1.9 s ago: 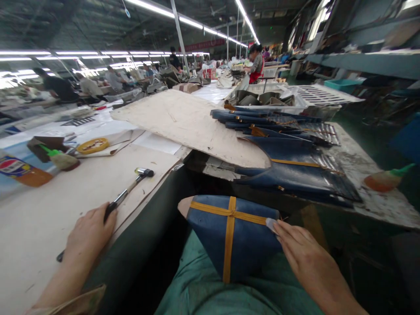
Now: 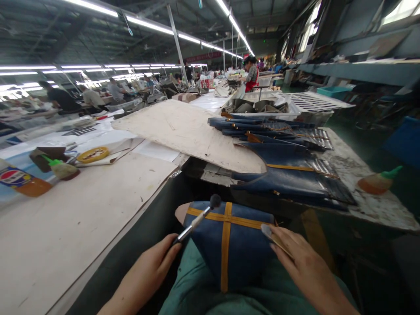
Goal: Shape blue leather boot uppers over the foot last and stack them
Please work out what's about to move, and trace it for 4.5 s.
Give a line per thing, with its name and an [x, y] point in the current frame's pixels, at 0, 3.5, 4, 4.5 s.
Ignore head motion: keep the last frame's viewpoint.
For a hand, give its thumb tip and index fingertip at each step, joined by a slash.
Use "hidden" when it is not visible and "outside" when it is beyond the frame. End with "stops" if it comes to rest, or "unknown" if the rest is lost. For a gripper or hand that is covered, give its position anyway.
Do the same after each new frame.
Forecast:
black-handled mallet: [178, 239] [130, 186] stops
small white-tipped scraper: [268, 231] hidden hidden [325, 227]

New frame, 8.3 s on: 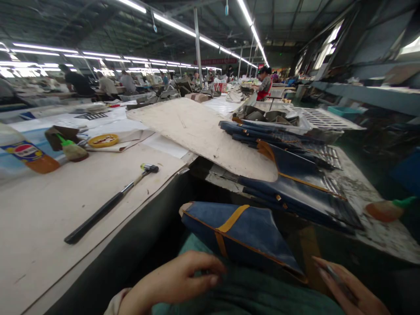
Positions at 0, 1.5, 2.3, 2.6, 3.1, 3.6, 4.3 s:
small white-tipped scraper: [335, 277] [296, 264] [302, 284] [295, 248] [265, 241] [241, 232] [237, 235]
left hand: [215, 280]/[226, 281] [254, 250]/[265, 240] [281, 265]/[286, 251] [281, 264]/[286, 252] [253, 251]/[261, 240] [222, 242]/[232, 229] [226, 236]/[229, 236]
right hand: [322, 279]/[312, 263] [294, 264]/[287, 258] [300, 283]/[289, 262] [304, 264]/[295, 239] [278, 260]/[265, 244] [248, 245]/[238, 233] [244, 243]/[235, 235]

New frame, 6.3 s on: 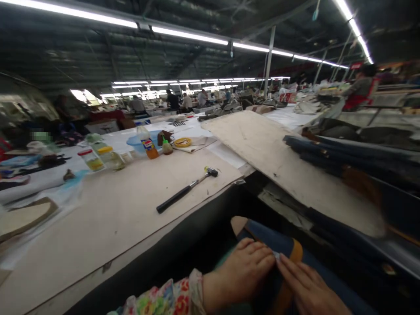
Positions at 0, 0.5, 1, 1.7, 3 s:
black-handled mallet: [188, 188] [188, 188] [188, 188] [189, 189] [239, 270]
small white-tipped scraper: [278, 256] [252, 233] [293, 273] [277, 255] outside
blue leather boot upper: [292, 264] [294, 279] [293, 283] [303, 293] [294, 286]
left hand: [271, 277]/[277, 262] [246, 244]/[253, 235] [242, 239]/[247, 231] [194, 192]/[190, 192] [251, 284]/[249, 288]
right hand: [305, 285]/[275, 264] [265, 250]/[250, 236] [318, 301]/[285, 270] [294, 277]/[275, 256] outside

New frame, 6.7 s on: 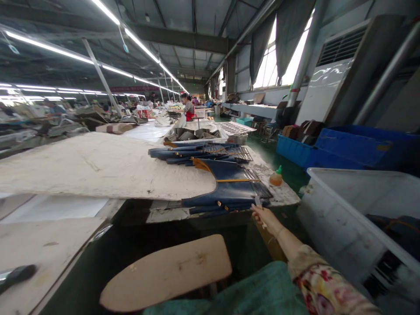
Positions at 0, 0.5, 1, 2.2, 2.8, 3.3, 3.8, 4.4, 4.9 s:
small white-tipped scraper: [258, 202] [245, 171] [248, 216] [258, 202] [259, 188] [261, 168] [201, 183] [178, 217] [209, 225]
blue leather boot upper: [231, 184] [220, 185] [228, 192] [234, 186] [179, 148] [201, 141] [114, 218] [110, 245] [172, 277]
right hand: [251, 205]/[251, 208] [240, 173]/[241, 175] [239, 213]/[237, 216] [249, 203]/[247, 205] unknown

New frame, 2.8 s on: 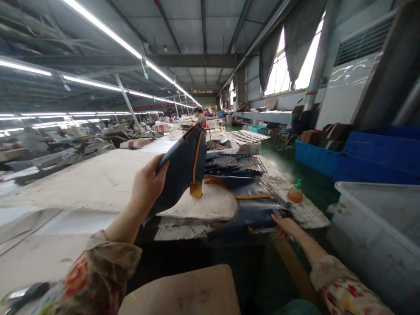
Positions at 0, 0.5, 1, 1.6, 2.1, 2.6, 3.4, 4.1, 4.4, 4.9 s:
small white-tipped scraper: [272, 210] [269, 190] [196, 213] [164, 260] [208, 261] [258, 281] outside outside [242, 288] [216, 305]
blue leather boot upper: [180, 168] [200, 163] [117, 243] [113, 270] outside outside outside outside outside [177, 314]
left hand: [166, 163]/[167, 159] [98, 158]/[111, 154] outside outside outside outside outside/[209, 301] outside/[235, 297] outside/[235, 302] outside/[212, 302]

